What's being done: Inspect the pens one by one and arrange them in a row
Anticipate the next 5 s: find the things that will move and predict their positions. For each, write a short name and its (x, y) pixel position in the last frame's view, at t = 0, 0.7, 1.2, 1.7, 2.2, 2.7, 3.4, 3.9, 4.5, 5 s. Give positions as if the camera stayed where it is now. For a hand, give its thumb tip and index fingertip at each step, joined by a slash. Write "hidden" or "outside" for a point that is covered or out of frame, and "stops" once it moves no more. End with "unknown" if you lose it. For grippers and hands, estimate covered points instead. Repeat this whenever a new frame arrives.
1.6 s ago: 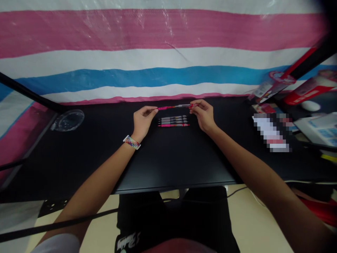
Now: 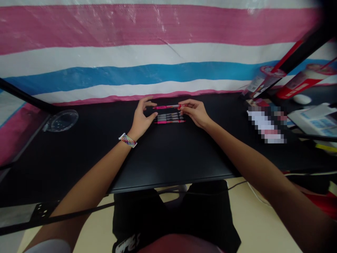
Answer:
left hand: (160, 112)/(153, 99) (157, 111)/(159, 108) stops
right hand: (180, 108)/(179, 105) (179, 109)/(178, 105) (179, 109)/(178, 105) (186, 104)/(175, 101) (186, 103)/(176, 102) (187, 101)/(176, 101) (187, 101)/(176, 101) (187, 102)/(177, 99) (188, 101)/(175, 100) (180, 110)/(176, 108)

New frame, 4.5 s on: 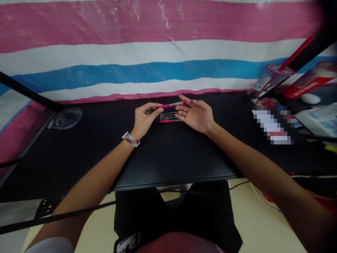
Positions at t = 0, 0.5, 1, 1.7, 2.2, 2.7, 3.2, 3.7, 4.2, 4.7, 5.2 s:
pink pen with clear barrel: (175, 105) (171, 108) (171, 111) stops
pink pen with clear barrel: (172, 121) (172, 121) (172, 121) (172, 121) (172, 121) (172, 121) (172, 121) (169, 123) (169, 127) (169, 116) (170, 108)
left hand: (164, 109)/(163, 106) (161, 109)/(162, 107) (160, 111)/(163, 110) (155, 102)/(155, 100) (155, 103)/(159, 99) (156, 106)/(161, 104) (157, 106)/(161, 104) (156, 105)/(160, 105) (157, 106)/(160, 107) (170, 116)/(171, 116) (162, 109)/(166, 109)
right hand: (192, 99)/(178, 99) (183, 109)/(179, 106) (186, 110)/(177, 110) (188, 104)/(182, 100) (185, 101)/(179, 98) (187, 103)/(180, 103) (179, 111)/(176, 116) (172, 126)/(170, 127) (171, 127)/(171, 129) (175, 119)/(168, 117) (180, 110)/(180, 108)

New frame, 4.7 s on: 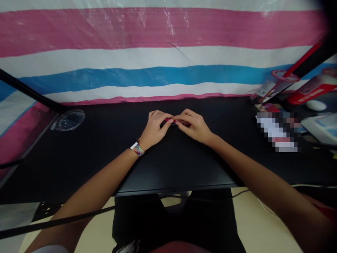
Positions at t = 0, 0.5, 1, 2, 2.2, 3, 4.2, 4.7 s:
pink pen with clear barrel: (173, 121) (174, 113) (173, 111) (173, 110) (174, 108) (175, 110) stops
left hand: (173, 120)/(174, 120) (165, 113)/(168, 112) (165, 112)/(165, 112) (158, 106)/(158, 115) (161, 110)/(159, 109) (159, 106)/(158, 117) (161, 109)/(163, 116) (165, 113)/(165, 111)
right hand: (177, 123)/(171, 121) (183, 115)/(183, 112) (183, 113)/(184, 110) (185, 110)/(185, 107) (187, 108)/(187, 106) (187, 111)/(186, 108) stops

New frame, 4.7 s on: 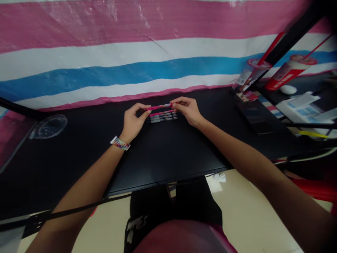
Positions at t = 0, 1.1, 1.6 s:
right hand: (171, 105)/(171, 103) (177, 99)/(165, 100) (176, 98)/(165, 100)

